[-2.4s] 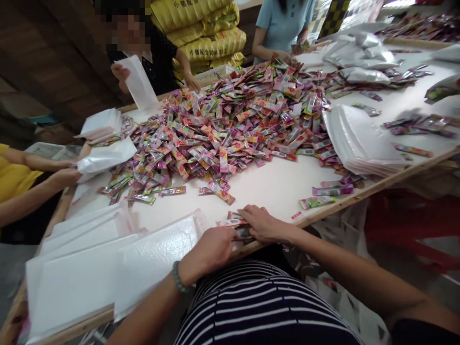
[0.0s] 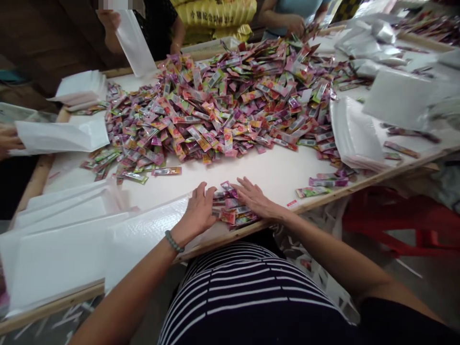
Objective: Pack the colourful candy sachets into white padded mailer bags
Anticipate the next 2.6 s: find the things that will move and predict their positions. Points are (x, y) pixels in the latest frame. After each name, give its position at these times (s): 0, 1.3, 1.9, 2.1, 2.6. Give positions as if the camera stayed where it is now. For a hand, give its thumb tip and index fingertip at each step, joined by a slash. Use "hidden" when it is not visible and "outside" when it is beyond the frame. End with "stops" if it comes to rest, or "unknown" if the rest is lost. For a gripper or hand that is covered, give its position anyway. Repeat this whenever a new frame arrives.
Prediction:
bunch of colourful candy sachets: (231, 205) (221, 196) (212, 215) (209, 211) (215, 220)
white padded mailer bag: (145, 241) (148, 243) (149, 242) (161, 228) (163, 237)
left hand: (215, 216)/(216, 190) (180, 236)/(186, 234) (186, 236)/(183, 208) (195, 234)/(195, 206) (207, 225)/(204, 192)
right hand: (236, 194)/(230, 185) (233, 204)/(220, 200) (218, 223)/(207, 217) (222, 221)/(207, 220) (215, 223)/(212, 228)

